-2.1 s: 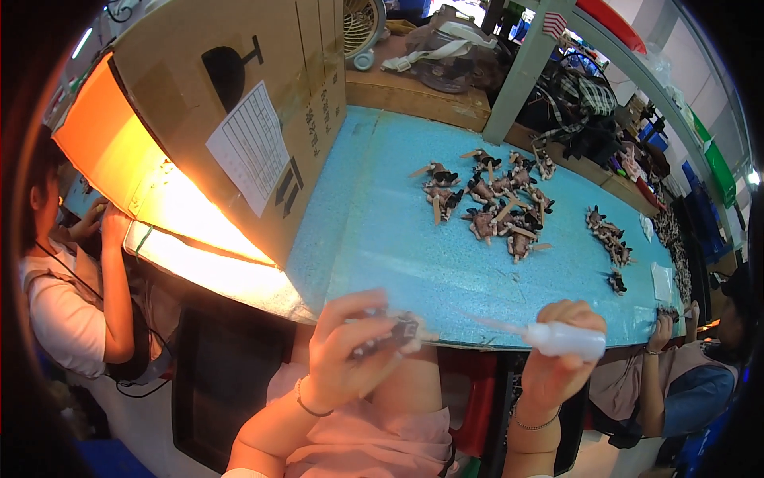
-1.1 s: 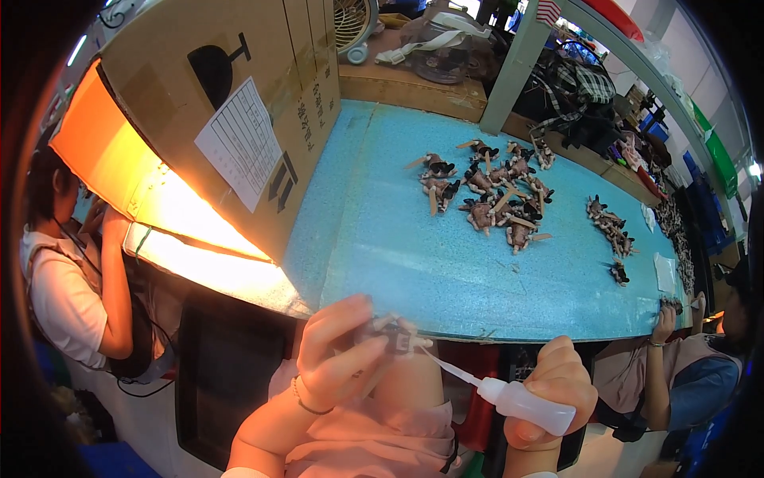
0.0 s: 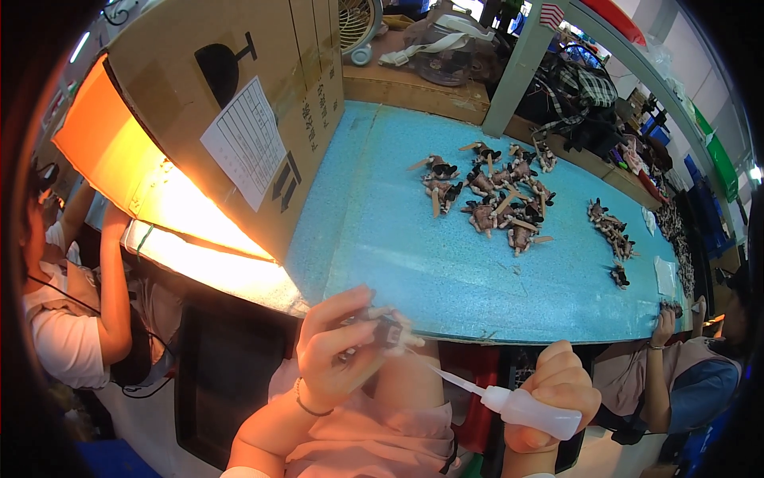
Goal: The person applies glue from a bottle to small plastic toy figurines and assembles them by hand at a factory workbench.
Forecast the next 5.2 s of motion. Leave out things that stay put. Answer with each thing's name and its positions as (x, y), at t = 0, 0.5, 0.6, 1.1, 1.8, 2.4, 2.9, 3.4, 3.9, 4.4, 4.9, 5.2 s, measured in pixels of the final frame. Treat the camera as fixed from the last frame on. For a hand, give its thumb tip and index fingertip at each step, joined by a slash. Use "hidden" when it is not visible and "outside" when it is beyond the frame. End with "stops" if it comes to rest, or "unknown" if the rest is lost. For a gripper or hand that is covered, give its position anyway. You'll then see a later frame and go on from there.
translucent glue bottle with long nozzle: (536, 412) (530, 408) (524, 408) (539, 397) (518, 314) (500, 263) (446, 237) stops
brown and black toy figurine: (382, 333) (379, 332) (378, 332) (381, 337) (381, 342) (346, 336) (295, 356) (183, 351) (211, 341) (219, 337) stops
left hand: (378, 336)/(365, 328) (388, 341)/(367, 323) (388, 344)/(365, 324) (391, 353)/(365, 325) (387, 350)/(365, 329) (364, 346)/(338, 322) (311, 369)/(284, 342) (196, 354)/(178, 337) (225, 350)/(204, 333) (232, 345)/(213, 329) (221, 341)/(211, 322) (224, 346)/(216, 325)
right hand: (517, 462)/(540, 398) (505, 460)/(532, 395) (503, 459)/(530, 393) (523, 443)/(542, 377) unknown

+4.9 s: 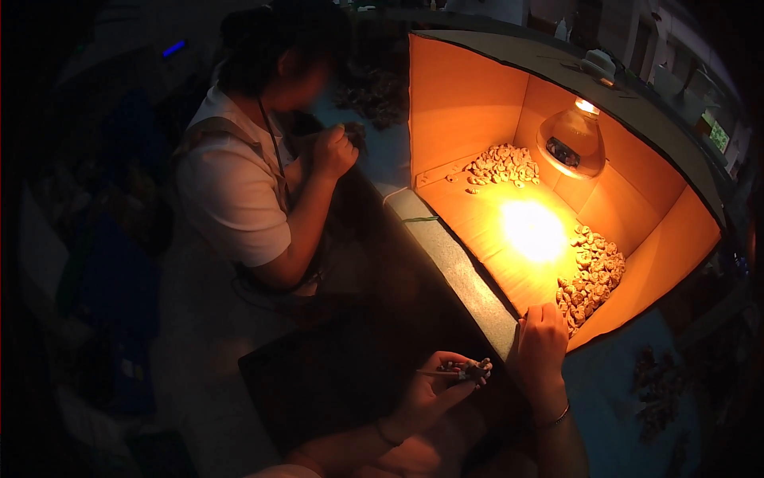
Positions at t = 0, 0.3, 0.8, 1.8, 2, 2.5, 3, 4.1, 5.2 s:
brown and black toy figurine: (467, 370) (470, 375) (538, 419) (552, 433) (559, 428) (560, 423) (561, 420) (572, 462) (576, 457)
small beige plastic toy part: hidden (510, 347) (565, 408) (577, 429) (577, 427) (572, 419) (575, 413) (579, 449) (579, 445)
left hand: (471, 384)/(470, 361) (473, 390)/(471, 366) (524, 436)/(534, 409) (546, 450)/(554, 424) (550, 441)/(559, 414) (554, 434)/(560, 413) (553, 438)/(562, 412) (566, 442)/(578, 436) outside/(579, 418)
right hand: (527, 321)/(530, 323) (518, 349)/(523, 345) (564, 411)/(571, 402) (572, 441)/(584, 430) (575, 440)/(585, 436) (580, 434)/(588, 428) (559, 442)/(591, 418) outside/(584, 442) (564, 476)/(578, 435)

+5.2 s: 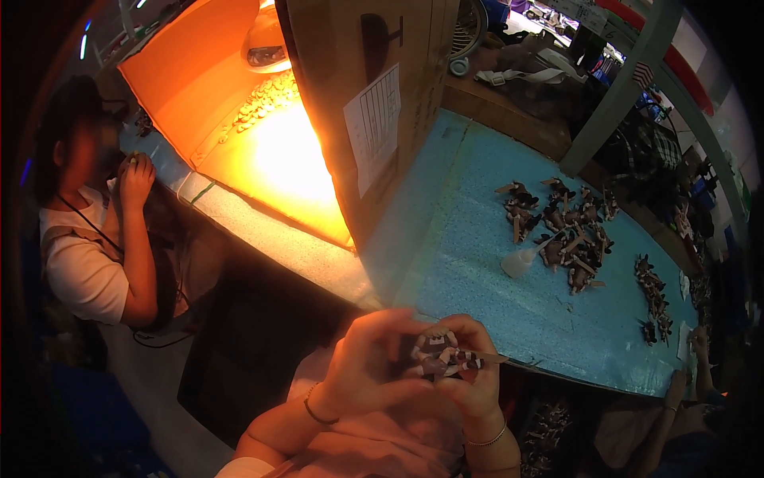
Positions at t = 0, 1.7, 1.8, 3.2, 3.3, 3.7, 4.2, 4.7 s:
brown and black toy figurine: (443, 357) (432, 382) (432, 382) (450, 371) (461, 371) (533, 398) hidden hidden
brown and black toy figurine: (552, 252) (552, 252) (552, 252) (552, 252) (552, 252) (552, 252) (555, 284) (556, 317)
small beige plastic toy part: (437, 341) hidden hidden (457, 347) (461, 348) hidden hidden hidden
left hand: (428, 393)/(402, 310) (433, 387)/(429, 360) (434, 389)/(428, 361) (431, 385)/(451, 345) (438, 387)/(450, 339) (508, 392)/(526, 361) (559, 272)/(567, 252) (541, 329)/(545, 302)
right hand: (436, 387)/(439, 326) (420, 404)/(418, 405) (417, 406)/(418, 402) (457, 398)/(472, 365) (475, 395)/(480, 363) (553, 401)/(548, 400) (559, 422)/(565, 416) (590, 380)/(572, 382)

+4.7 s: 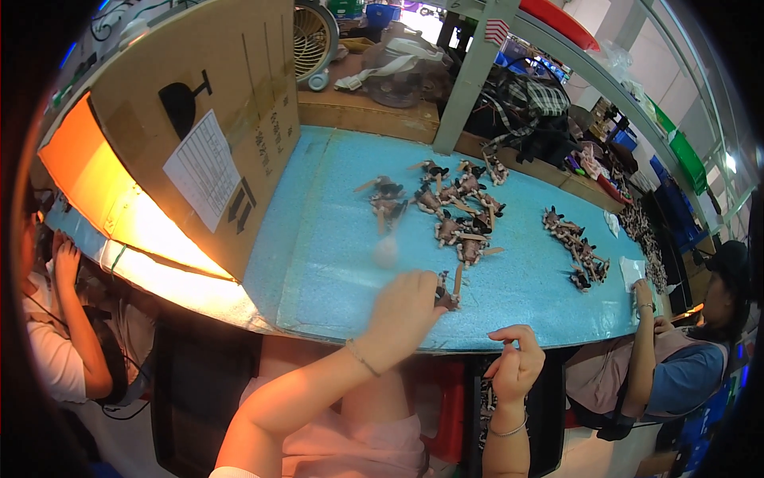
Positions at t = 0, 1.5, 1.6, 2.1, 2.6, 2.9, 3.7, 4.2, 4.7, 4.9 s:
translucent glue bottle with long nozzle: (387, 250) (441, 335) (440, 377) (413, 407) (413, 409) (414, 413) (422, 424) (416, 419) (416, 413) (416, 407)
brown and black toy figurine: (445, 295) (286, 329) (291, 334) (299, 345) (298, 343) (298, 345) (294, 345) (277, 343) stops
left hand: (439, 311)/(431, 284) (301, 340)/(270, 329) (305, 343)/(274, 335) (308, 352)/(280, 352) (308, 352)/(280, 351) (308, 353)/(281, 351) (303, 353)/(270, 348) (294, 354)/(261, 338) (291, 359)/(262, 336) (298, 368)/(259, 339)
right hand: (510, 348)/(491, 355) (456, 358)/(463, 315) (451, 404)/(463, 346) (403, 455)/(435, 387) (400, 453)/(435, 386) (404, 455)/(438, 388) (418, 469)/(448, 397) (414, 464)/(446, 390) (416, 452)/(446, 383) (423, 451)/(451, 380)

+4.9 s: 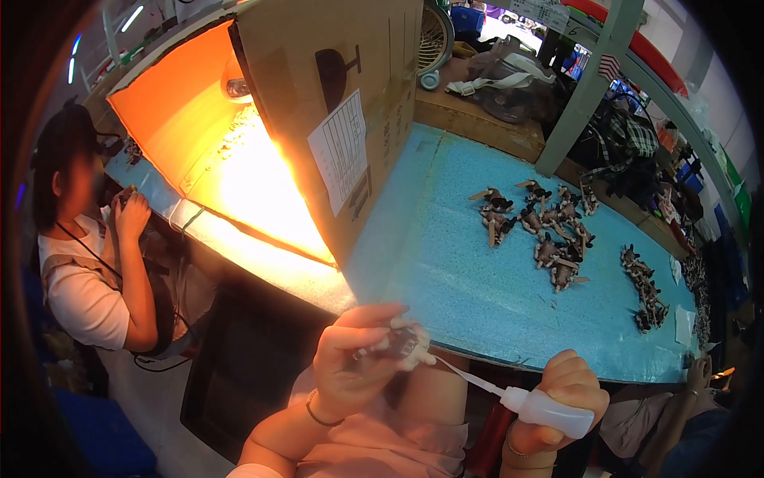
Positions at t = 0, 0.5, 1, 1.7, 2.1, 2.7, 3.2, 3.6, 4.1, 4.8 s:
translucent glue bottle with long nozzle: (550, 411) (545, 420) (542, 387) (528, 406) (512, 273) hidden hidden hidden hidden hidden
brown and black toy figurine: (401, 344) (400, 346) (380, 339) (387, 339) (338, 335) (261, 329) (236, 349) (246, 346) (247, 339) (338, 324)
left hand: (409, 366)/(383, 335) (405, 364)/(379, 339) (387, 360)/(358, 330) (393, 359)/(362, 331) (353, 348)/(327, 326) (272, 342)/(249, 324) (251, 358)/(225, 340) (261, 357)/(235, 338) (259, 350)/(240, 327) (341, 341)/(339, 314)
right hand: (540, 451)/(559, 392) (531, 453)/(555, 395) (547, 406)/(547, 362) (520, 432)/(543, 374) (518, 277)/(521, 262) (454, 288)/(473, 271) (324, 189)/(334, 186) (337, 187)/(344, 190) (284, 228)/(283, 221) (400, 322)/(402, 299)

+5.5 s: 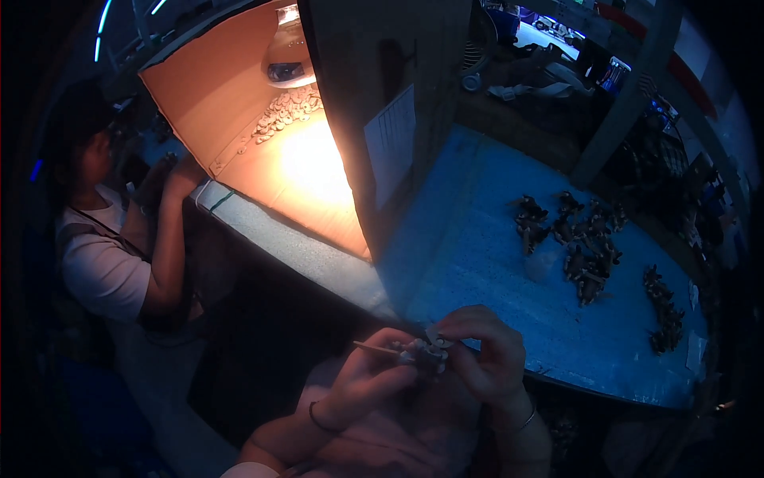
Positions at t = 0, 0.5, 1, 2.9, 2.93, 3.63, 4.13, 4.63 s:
brown and black toy figurine: (421, 354) (414, 356) (413, 341) (451, 353) (452, 353) (478, 360) (502, 367) (483, 369)
left hand: (406, 375)/(415, 341) (397, 372)/(408, 341) (406, 359)/(398, 327) (440, 363)/(432, 328) (444, 371)/(433, 329) (442, 362)/(433, 344) (413, 351)/(396, 372) (483, 401)/(479, 345)
right hand: (448, 342)/(446, 331) (438, 348)/(436, 342) (442, 355)/(446, 340) (445, 390)/(449, 327) (443, 388)/(450, 326) (472, 385)/(484, 337) (485, 383)/(500, 341) (474, 381)/(496, 343)

